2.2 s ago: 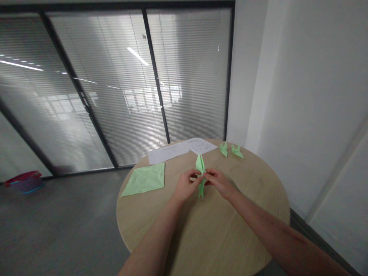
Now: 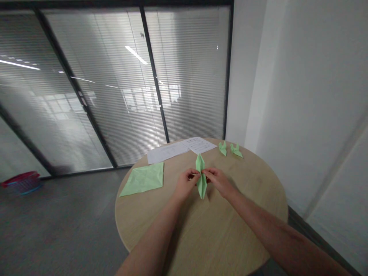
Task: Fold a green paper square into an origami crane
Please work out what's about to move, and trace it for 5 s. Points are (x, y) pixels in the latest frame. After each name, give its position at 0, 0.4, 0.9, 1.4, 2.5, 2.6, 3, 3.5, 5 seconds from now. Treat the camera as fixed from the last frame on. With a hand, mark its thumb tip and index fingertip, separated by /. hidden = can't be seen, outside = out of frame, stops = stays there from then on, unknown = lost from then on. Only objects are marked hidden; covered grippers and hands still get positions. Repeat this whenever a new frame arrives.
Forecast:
green folded origami paper: (201, 176) (201, 175) (200, 174) (201, 175) (199, 176) (200, 177) (201, 174) (203, 176) (202, 190)
left hand: (201, 175)/(200, 176) (201, 177)/(200, 177) (198, 172)/(197, 172) (199, 172)/(199, 176) (199, 175)/(199, 174) (199, 176)/(199, 174) (201, 176)/(200, 181) (203, 179)/(200, 186) (196, 170)/(196, 176)
right hand: (203, 172)/(201, 175) (201, 174)/(202, 176) (202, 174)/(203, 166) (202, 173)/(201, 176) (200, 181)/(199, 176) (199, 181)/(199, 177) (201, 178)/(200, 174) (201, 175)/(201, 179) (197, 186)/(197, 188)

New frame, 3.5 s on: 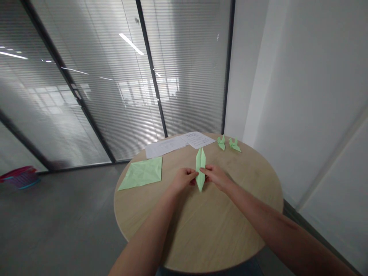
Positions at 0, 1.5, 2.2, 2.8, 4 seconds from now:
green folded origami paper: (201, 169) (200, 183) (200, 186) (200, 179) (198, 172)
left hand: (201, 173)/(197, 180) (194, 164)/(194, 170) (180, 158)/(181, 161) (194, 168)/(194, 170) (196, 171)/(199, 169)
right hand: (199, 169)/(199, 173) (195, 179)/(195, 182) (194, 185)/(195, 187) (197, 175)/(198, 178) (202, 169)/(199, 167)

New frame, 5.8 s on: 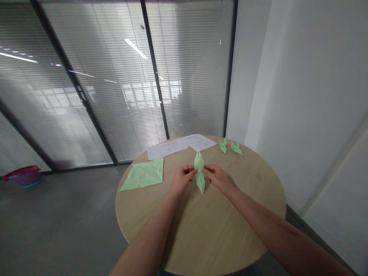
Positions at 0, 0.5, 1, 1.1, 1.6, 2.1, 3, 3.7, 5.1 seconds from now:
green folded origami paper: (200, 172) (200, 167) (200, 164) (200, 164) (200, 163) (201, 165) (199, 167) (199, 167) (201, 163)
left hand: (198, 171)/(198, 171) (198, 169)/(199, 170) (198, 169)/(196, 171) (198, 170)/(197, 171) (198, 170)/(196, 163) (198, 171)/(199, 165) (197, 169)/(199, 170) (198, 168)/(196, 170) (198, 168)/(200, 172)
right hand: (202, 170)/(199, 171) (202, 169)/(199, 169) (201, 171)/(202, 175) (201, 171)/(202, 173) (201, 172)/(201, 163) (200, 172)/(202, 171) (200, 172)/(200, 177) (199, 172)/(201, 175) (201, 169)/(201, 173)

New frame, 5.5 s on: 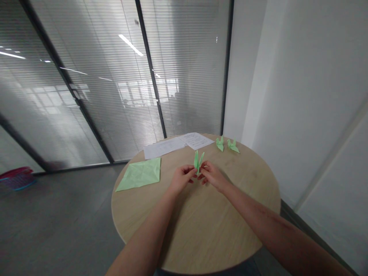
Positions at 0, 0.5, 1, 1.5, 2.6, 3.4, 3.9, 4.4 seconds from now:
left hand: (199, 170)/(199, 171) (195, 168)/(197, 169) (195, 169)/(198, 169) (193, 170)/(195, 169) (198, 169)/(195, 169) (195, 169)/(197, 170) (197, 171)/(193, 172) (196, 169)/(191, 167)

